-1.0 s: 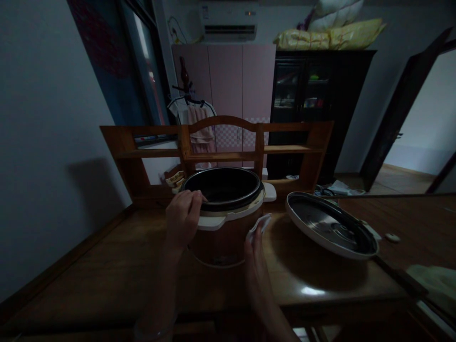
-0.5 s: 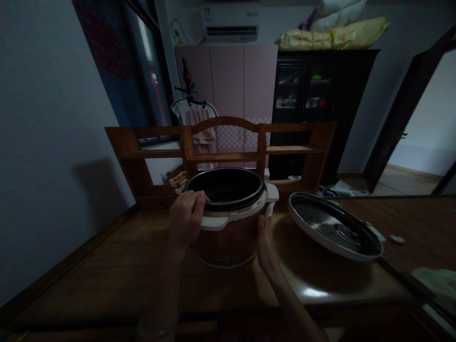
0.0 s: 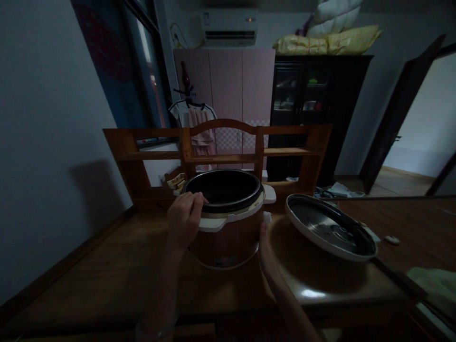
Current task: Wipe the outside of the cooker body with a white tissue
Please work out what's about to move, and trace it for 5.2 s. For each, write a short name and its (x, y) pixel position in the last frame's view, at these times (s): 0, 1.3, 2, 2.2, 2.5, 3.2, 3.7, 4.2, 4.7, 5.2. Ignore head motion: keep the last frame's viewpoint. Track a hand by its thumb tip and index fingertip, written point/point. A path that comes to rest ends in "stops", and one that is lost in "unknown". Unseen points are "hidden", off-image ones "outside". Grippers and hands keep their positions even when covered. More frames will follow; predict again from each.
white tissue: (266, 218) (260, 218) (266, 222) (265, 226) (265, 230) (257, 220) (266, 219) (266, 233) (259, 227) (268, 213)
right hand: (256, 230)/(260, 219) (247, 234)/(263, 214) (259, 231)/(265, 217) (259, 234)/(266, 222) (256, 239)/(265, 229) (237, 244)/(259, 220) (256, 232)/(266, 220) (262, 240)/(264, 231) (243, 247)/(261, 229) (265, 229)/(267, 216)

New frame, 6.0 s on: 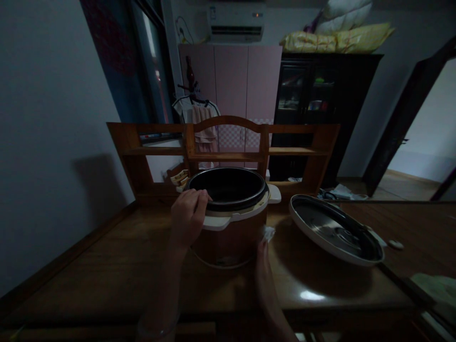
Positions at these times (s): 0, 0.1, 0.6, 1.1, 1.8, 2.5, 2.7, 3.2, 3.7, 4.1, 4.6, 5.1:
white tissue: (269, 233) (268, 234) (263, 220) (270, 224) (259, 231) (269, 230) (269, 233) (253, 235) (269, 215) (269, 230) (258, 232) (270, 216)
right hand: (260, 245)/(266, 235) (256, 248)/(266, 237) (245, 243)/(263, 224) (264, 235)/(268, 229) (243, 256)/(259, 235) (262, 243)/(266, 236) (259, 245)/(265, 237) (237, 257)/(254, 236) (258, 232)/(270, 215) (257, 242)/(267, 233) (240, 252)/(260, 232) (256, 229)/(269, 217)

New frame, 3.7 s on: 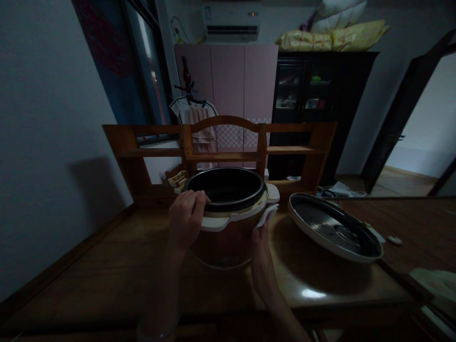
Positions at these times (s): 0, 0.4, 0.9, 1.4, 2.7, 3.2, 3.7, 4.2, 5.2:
white tissue: (267, 215) (268, 229) (257, 231) (269, 215) (270, 213) (262, 217) (265, 213) (265, 214) (264, 227)
right hand: (257, 232)/(269, 215) (256, 242)/(266, 233) (240, 252)/(258, 232) (255, 228)/(268, 216) (263, 226)/(269, 216) (244, 241)/(264, 217) (250, 230)/(268, 210) (252, 235)/(269, 215) (252, 245)/(264, 229)

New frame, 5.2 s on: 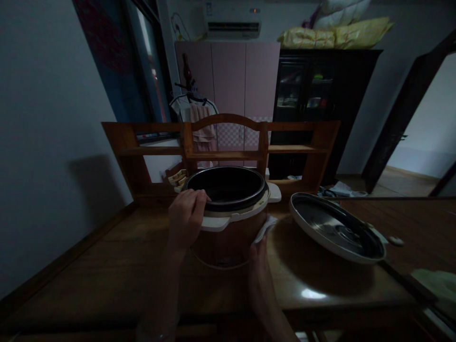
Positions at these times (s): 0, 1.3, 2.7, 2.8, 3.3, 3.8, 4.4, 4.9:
white tissue: (265, 227) (260, 227) (258, 227) (257, 228) (262, 225) (272, 217) stops
right hand: (253, 245)/(265, 229) (248, 248)/(261, 229) (249, 239)/(266, 221) (241, 244)/(260, 225) (244, 244)/(264, 227) (270, 227)/(275, 214) (265, 231)/(273, 218) (270, 227)/(274, 216)

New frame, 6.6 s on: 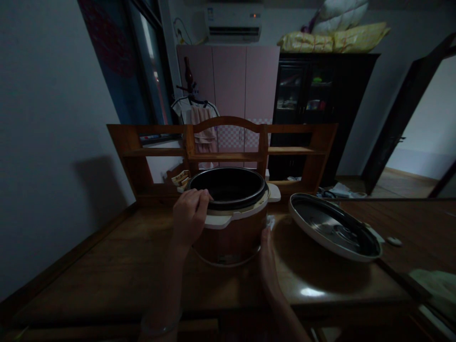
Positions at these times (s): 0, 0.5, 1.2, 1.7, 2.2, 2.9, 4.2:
white tissue: (270, 222) (270, 223) (270, 223) (269, 213) (271, 220) (270, 222) (264, 218)
right hand: (265, 232)/(272, 222) (265, 231)/(273, 222) (264, 232)/(273, 221) (259, 226)/(273, 210) (267, 230)/(273, 217) (262, 234)/(272, 221) (251, 236)/(268, 216)

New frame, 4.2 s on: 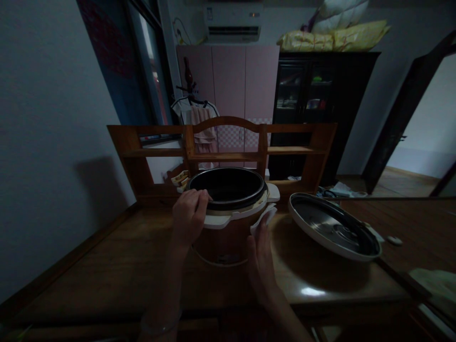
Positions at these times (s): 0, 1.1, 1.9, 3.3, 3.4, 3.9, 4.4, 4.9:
white tissue: (264, 218) (269, 230) (269, 231) (261, 220) (260, 224) (268, 222) (257, 233) (255, 218)
right hand: (251, 236)/(267, 216) (259, 241)/(272, 230) (259, 239)/(270, 230) (245, 241)/(265, 218) (245, 245)/(264, 222) (255, 234)/(270, 219) (244, 250)/(262, 229) (235, 241)/(260, 216)

